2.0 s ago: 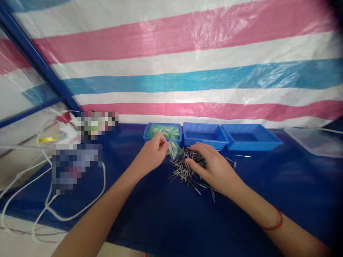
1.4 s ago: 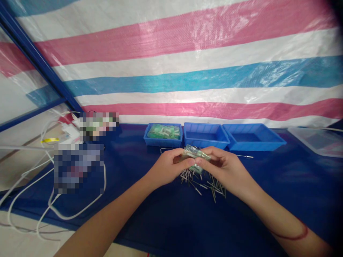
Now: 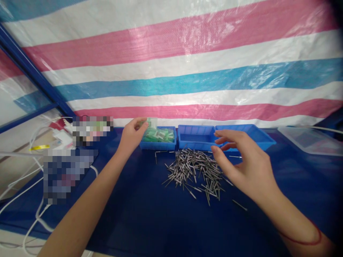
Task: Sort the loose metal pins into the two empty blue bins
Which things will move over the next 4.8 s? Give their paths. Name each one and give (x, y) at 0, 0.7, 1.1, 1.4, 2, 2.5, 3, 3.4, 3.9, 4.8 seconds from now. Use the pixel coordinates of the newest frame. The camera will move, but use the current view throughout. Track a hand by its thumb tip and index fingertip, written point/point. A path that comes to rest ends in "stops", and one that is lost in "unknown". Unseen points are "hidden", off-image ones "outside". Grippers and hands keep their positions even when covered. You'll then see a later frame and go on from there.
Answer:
small green plastic bag of parts: (151, 127) (158, 135) stops
pile of metal pins: (194, 172) (197, 168) (197, 168) (198, 169) (200, 172) (200, 172) (200, 172) (198, 172) (198, 166) (198, 170)
left hand: (150, 124)/(149, 121) (182, 177)/(172, 153) (181, 175)/(170, 153) (190, 184)/(181, 157) (190, 188)/(183, 159) (190, 188)/(182, 159) (192, 196)/(185, 159) (200, 189)/(197, 163) (198, 173)/(201, 159) (200, 182)/(200, 161)
right hand: (215, 151)/(213, 135) (214, 186)/(211, 155) (210, 177)/(209, 155) (207, 157)/(204, 145) (205, 148)/(194, 145) (227, 151)/(227, 138) (226, 170)/(224, 149) (205, 190)/(199, 163) (201, 169)/(195, 161) (199, 188)/(197, 158)

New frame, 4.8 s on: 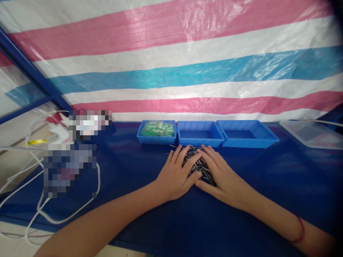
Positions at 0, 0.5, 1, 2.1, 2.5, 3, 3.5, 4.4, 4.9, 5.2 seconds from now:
pile of metal pins: (198, 164) (194, 167) (206, 176) stops
metal pin: hidden hidden hidden (199, 168) (198, 166) (198, 168) (205, 128) hidden hidden hidden
left hand: (200, 175)/(200, 155) (180, 153)/(184, 145) (176, 150)/(181, 147) (199, 171)/(197, 170) (196, 169)/(196, 168) (197, 170)/(199, 170) (183, 158)/(187, 154) (206, 176)/(204, 177) (210, 168)/(208, 168) (198, 155)/(200, 154)
right hand: (198, 181)/(196, 152) (202, 159)/(201, 147) (211, 180)/(215, 183) (203, 172)/(207, 180) (198, 169)/(197, 176) (203, 171)/(210, 178) (208, 131)/(205, 128) (212, 154)/(208, 154) (211, 157)/(206, 157) (202, 162)/(197, 167)

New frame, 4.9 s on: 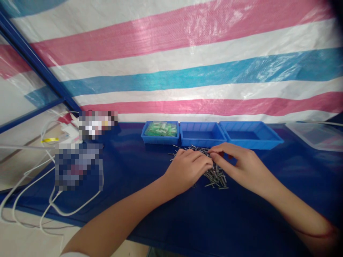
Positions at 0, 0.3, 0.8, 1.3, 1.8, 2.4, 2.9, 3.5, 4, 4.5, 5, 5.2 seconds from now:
metal pin: hidden (203, 154) (204, 154) (206, 157) (198, 135) (198, 135) (198, 135) (198, 135) (198, 135) (198, 135) hidden hidden
metal pin: hidden hidden hidden hidden hidden hidden hidden (205, 158) (204, 156) (205, 156) (210, 141) (211, 136)
left hand: (212, 166)/(209, 167) (200, 154)/(201, 154) (201, 156)/(202, 156) (203, 160)/(206, 160) (193, 164)/(199, 165) (215, 185)/(207, 178) (211, 173)/(205, 172) (203, 160)/(200, 159) (201, 159)/(201, 158) (202, 160)/(205, 160) (204, 174)/(204, 173) (212, 188)/(208, 181)
right hand: (212, 156)/(208, 156) (204, 160)/(198, 166) (204, 159)/(201, 159) (209, 161)/(215, 166) (203, 131)/(203, 125) (215, 153)/(211, 146) (211, 158)/(209, 164) (206, 159)/(205, 173) (207, 159)/(205, 160) (209, 160)/(209, 159) (207, 132)/(207, 122) (212, 145)/(212, 136)

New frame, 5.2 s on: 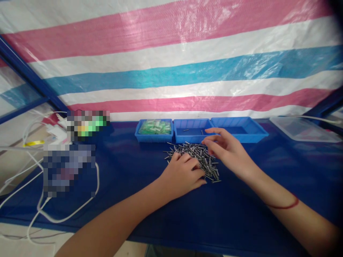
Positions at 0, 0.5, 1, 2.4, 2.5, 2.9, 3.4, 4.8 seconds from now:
metal pin: hidden hidden (197, 155) (199, 153) (199, 137) hidden hidden hidden
left hand: (206, 182)/(202, 176) (201, 166)/(200, 164) (196, 159)/(196, 153) (197, 157)/(200, 156) (190, 152)/(192, 145) (200, 177)/(202, 175) (203, 169)/(199, 168) (193, 154)/(198, 148)
right hand: (205, 141)/(205, 132) (203, 153)/(203, 160) (197, 158)/(196, 166) (202, 157)/(204, 157) (201, 141)/(204, 142) (199, 131)/(203, 119) (204, 151)/(206, 160) (202, 150)/(205, 149)

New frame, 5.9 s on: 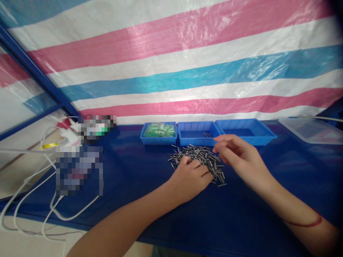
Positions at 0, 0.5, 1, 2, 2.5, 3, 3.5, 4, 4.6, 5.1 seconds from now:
metal pin: hidden hidden hidden hidden hidden hidden hidden (203, 158) (204, 156) (206, 140)
left hand: (211, 180)/(207, 179) (209, 173)/(209, 174) (203, 162)/(203, 158) (199, 157)/(201, 155) (205, 159)/(208, 166) (209, 175)/(208, 173) (209, 180)/(206, 179) (200, 159)/(202, 161) (201, 158)/(202, 157) (199, 158)/(203, 152)
right hand: (217, 146)/(215, 142) (211, 152)/(209, 155) (206, 154)/(205, 169) (204, 160)/(202, 160) (209, 157)/(210, 155) (204, 129)/(204, 122) (210, 152)/(207, 148) (203, 160)/(206, 174) (207, 158)/(206, 164) (208, 143)/(210, 146)

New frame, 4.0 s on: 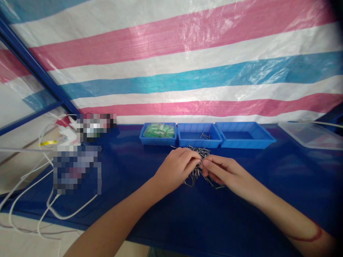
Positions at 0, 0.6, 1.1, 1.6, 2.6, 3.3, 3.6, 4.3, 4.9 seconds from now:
metal pin: (202, 160) (203, 158) (205, 142) hidden hidden hidden hidden hidden hidden
metal pin: hidden hidden hidden hidden hidden (206, 158) (206, 158) (205, 157) (203, 134)
left hand: (199, 161)/(200, 163) (200, 160)/(201, 159) (198, 160)/(202, 154) (203, 176)/(200, 175) (210, 170)/(208, 169) (206, 162)/(204, 161) (205, 161)/(206, 159) (203, 160)/(205, 156) (206, 164)/(205, 155)
right hand: (202, 162)/(204, 176) (206, 160)/(205, 166) (207, 145)/(209, 148) (206, 143)/(203, 137) (213, 155)/(208, 157) (203, 164)/(202, 167) (203, 163)/(200, 171) (204, 162)/(201, 161) (207, 136)/(207, 135)

